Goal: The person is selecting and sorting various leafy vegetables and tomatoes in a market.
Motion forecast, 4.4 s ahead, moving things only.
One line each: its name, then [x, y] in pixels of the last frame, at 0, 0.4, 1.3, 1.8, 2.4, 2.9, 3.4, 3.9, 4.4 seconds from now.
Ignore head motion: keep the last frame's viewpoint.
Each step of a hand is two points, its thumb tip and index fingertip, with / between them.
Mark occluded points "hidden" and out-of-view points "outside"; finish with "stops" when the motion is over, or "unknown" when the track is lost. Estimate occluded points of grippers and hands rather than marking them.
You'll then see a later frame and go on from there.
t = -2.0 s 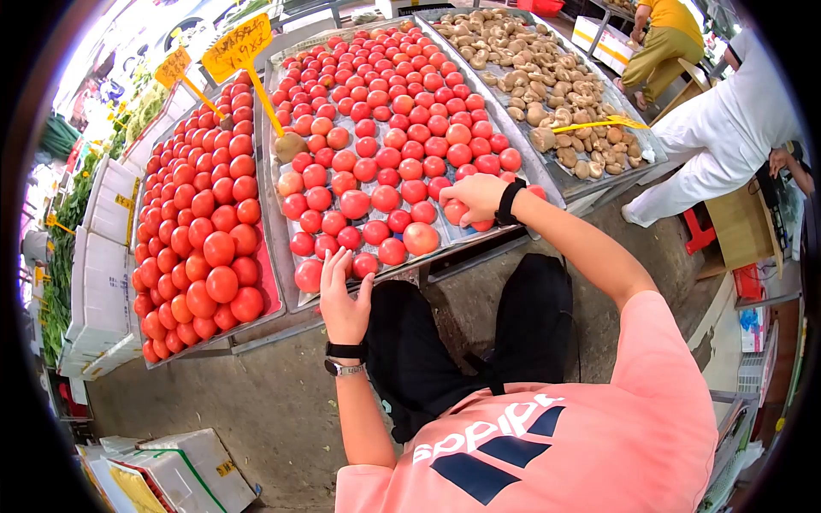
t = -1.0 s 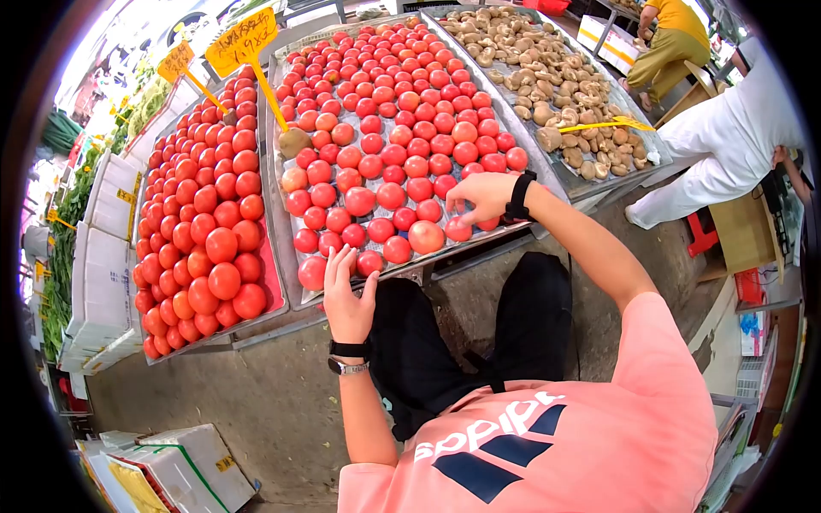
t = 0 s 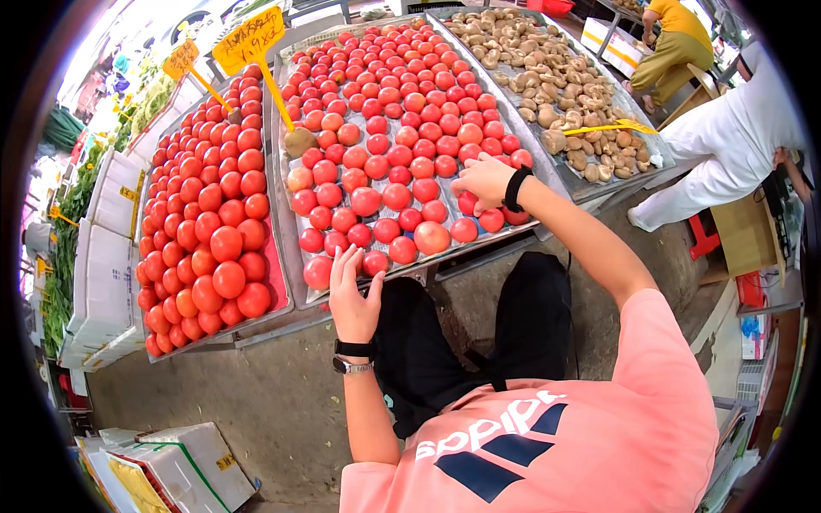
red tomato: [426, 190] [426, 190] [426, 190] [426, 190] [423, 192] [434, 188] [455, 182] hidden hidden
right hand: [482, 212]/[462, 195] [452, 206]/[440, 196] [437, 215]/[428, 207] [458, 215]/[447, 204] [437, 202]/[418, 184] [438, 202]/[428, 180] [457, 191]/[453, 176] [404, 177]/[391, 172] [407, 180]/[399, 165]

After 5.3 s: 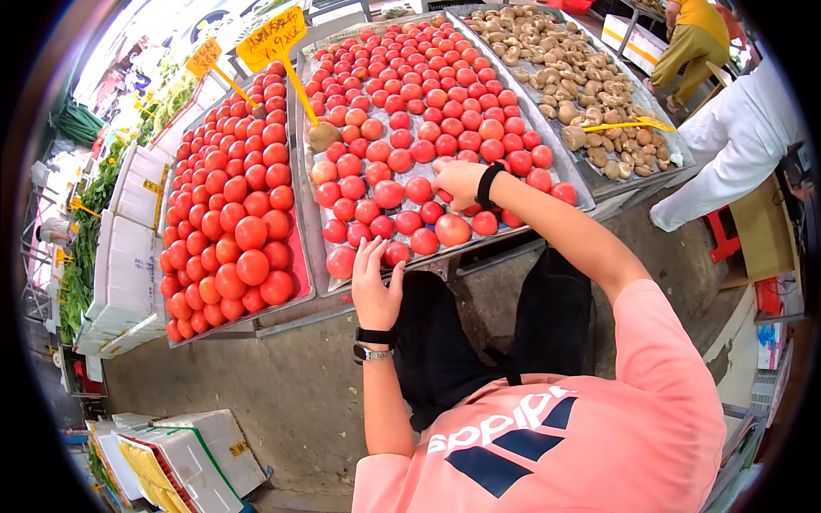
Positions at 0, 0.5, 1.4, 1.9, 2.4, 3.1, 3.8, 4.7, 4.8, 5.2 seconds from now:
right hand: [456, 205]/[438, 194] [452, 206]/[438, 196] [445, 206]/[439, 198] [451, 203]/[441, 195] [456, 205]/[438, 196] [415, 205]/[390, 180] [429, 169]/[415, 154] [434, 175]/[415, 165] [432, 175]/[415, 165] [428, 173]/[410, 158]

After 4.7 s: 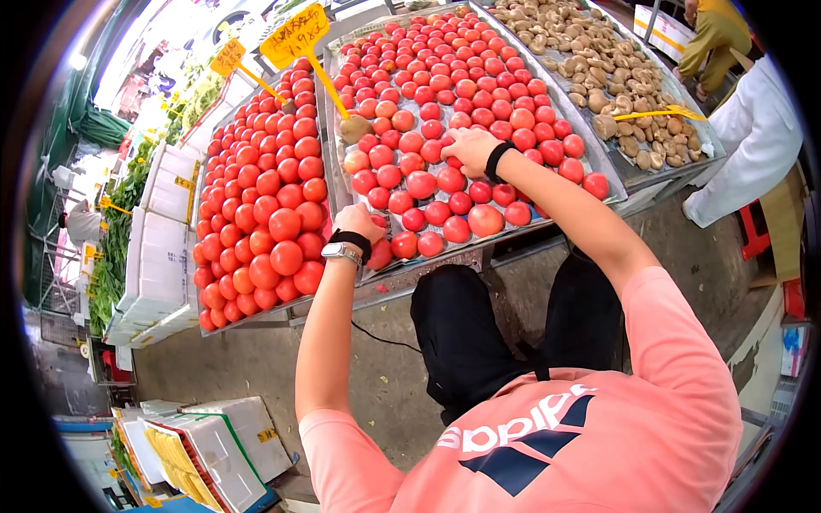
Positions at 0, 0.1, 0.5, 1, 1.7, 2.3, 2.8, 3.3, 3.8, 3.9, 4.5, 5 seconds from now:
left hand: [383, 231]/[368, 217] [380, 232]/[364, 218] [392, 218]/[375, 207] [422, 219]/[393, 215] [394, 225]/[383, 209] [386, 254]/[374, 235] [390, 262]/[379, 241] stops
right hand: [466, 165]/[446, 156] [464, 165]/[446, 156] [460, 163]/[441, 149] [458, 160]/[437, 148] [450, 159]/[436, 152] [440, 211]/[430, 217] [431, 217]/[414, 209] [427, 218]/[400, 206] [465, 199]/[452, 196] [468, 197]/[456, 195] [460, 200]/[454, 202] [450, 203]/[437, 204]

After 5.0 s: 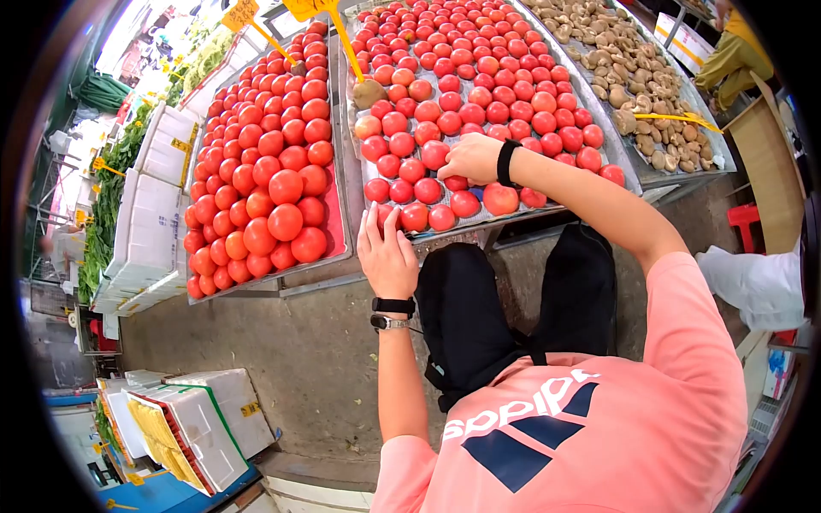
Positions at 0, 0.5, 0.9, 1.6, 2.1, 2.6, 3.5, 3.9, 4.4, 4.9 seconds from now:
deep red tomato: hidden hidden hidden hidden hidden [521, 174] [536, 173] [543, 172] [532, 172] [524, 163]
right hand: [465, 177]/[451, 177] [480, 168]/[462, 162] [509, 172]/[487, 164] [487, 175]/[463, 171] [486, 173]/[469, 174] [525, 170]/[508, 162] [514, 178]/[492, 164] [544, 173]/[539, 162] [541, 181]/[533, 166] [533, 176]/[519, 154]

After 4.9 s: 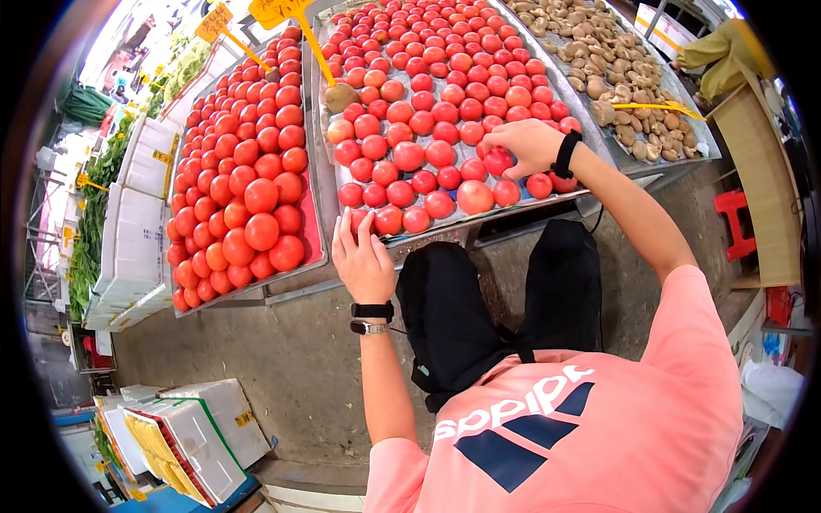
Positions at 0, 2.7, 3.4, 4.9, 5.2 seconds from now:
right hand: [507, 173]/[492, 151] [507, 172]/[489, 158] [509, 168]/[490, 157] [521, 165]/[502, 145] [492, 133]/[477, 117]

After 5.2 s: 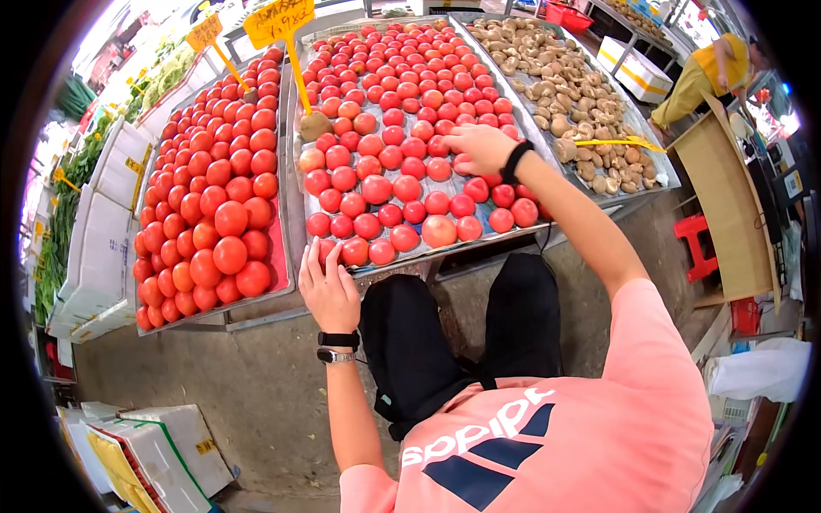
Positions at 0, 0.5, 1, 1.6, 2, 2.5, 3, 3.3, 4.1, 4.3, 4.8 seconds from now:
left hand: [341, 269]/[336, 247] [335, 271]/[328, 250] [346, 267]/[331, 242] [353, 267]/[334, 244] [353, 266]/[335, 245] [353, 268]/[335, 246] [351, 271]/[334, 248] [322, 316]/[333, 283] [399, 160]/[391, 142] [401, 164]/[395, 150] [416, 156]/[397, 144]
right hand: [459, 169]/[446, 153] [452, 184]/[441, 167] [427, 171]/[405, 159] [434, 182]/[425, 164] [417, 187]/[398, 168] [407, 195]/[405, 177] [414, 191]/[407, 164] [497, 177]/[490, 154] [544, 296]/[545, 287] [548, 304]/[549, 296] [552, 295]/[553, 286]

